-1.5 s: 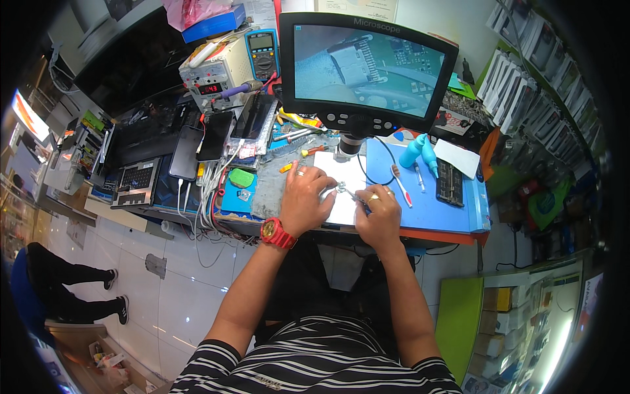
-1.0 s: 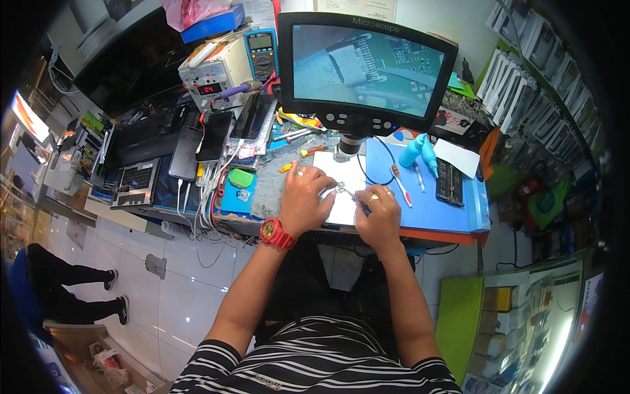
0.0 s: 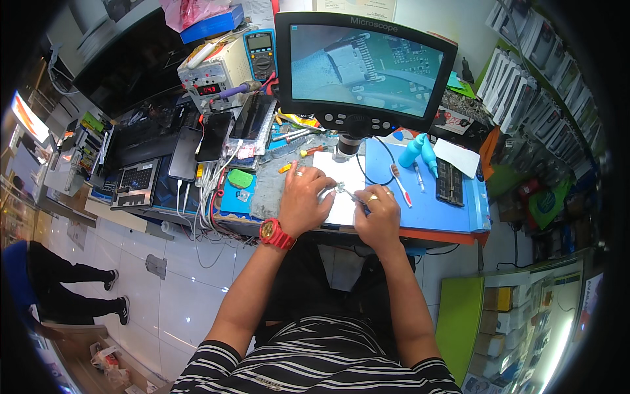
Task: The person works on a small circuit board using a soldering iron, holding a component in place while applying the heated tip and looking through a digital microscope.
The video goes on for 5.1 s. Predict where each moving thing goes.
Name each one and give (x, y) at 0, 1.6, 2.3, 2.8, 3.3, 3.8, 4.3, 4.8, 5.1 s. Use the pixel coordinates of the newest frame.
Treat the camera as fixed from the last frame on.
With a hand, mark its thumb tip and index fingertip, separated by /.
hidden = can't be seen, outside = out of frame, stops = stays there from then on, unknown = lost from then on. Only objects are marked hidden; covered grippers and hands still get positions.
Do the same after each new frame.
metal tweezers: (361, 203) (362, 203) (360, 204) (361, 203) (423, 207) hidden hidden hidden hidden
right hand: (360, 203)/(357, 195) (360, 204)/(357, 196) (361, 205)/(357, 196) (360, 204)/(357, 196) (418, 205)/(420, 203) (399, 183)/(398, 180) (355, 100)/(358, 100) (396, 100)/(399, 98) (406, 139)/(411, 135)

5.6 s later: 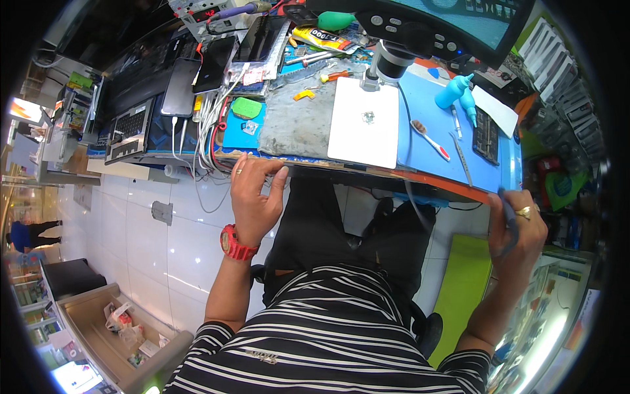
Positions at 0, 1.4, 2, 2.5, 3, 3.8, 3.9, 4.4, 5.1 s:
dark-handled soldering iron: (509, 215) (378, 147) (376, 144) (373, 142) (371, 141) (371, 142) (370, 142) (368, 141) (427, 142)
left hand: (282, 170)/(281, 165) (295, 154)/(292, 151) (295, 154)/(292, 151) (296, 155)/(293, 152) (295, 153)/(292, 150) stops
right hand: (496, 195)/(508, 195) (361, 139)/(366, 139) (351, 134)/(358, 146) (347, 133)/(355, 146) (345, 132)/(352, 147) (338, 136)/(346, 150) (338, 135)/(346, 149) (336, 134)/(343, 148) (409, 127)/(407, 138)

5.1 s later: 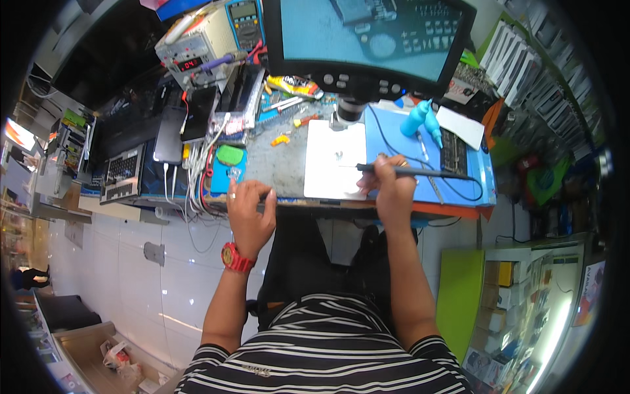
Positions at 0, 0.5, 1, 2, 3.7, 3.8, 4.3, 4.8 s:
dark-handled soldering iron: (392, 170) (406, 167) (365, 180) (341, 182) (390, 154) (391, 155) (394, 158) (390, 165)
left hand: (270, 194)/(268, 192) (277, 196)/(273, 189) (277, 199)/(271, 187) (281, 199)/(274, 191) (330, 166)/(330, 156) stops
right hand: (373, 160)/(372, 170) (403, 157)/(396, 166) (344, 173)/(348, 178) (312, 179)/(320, 185) (371, 145)/(372, 156) (371, 146)/(371, 157) (374, 149)/(376, 155) (368, 161)/(371, 160)

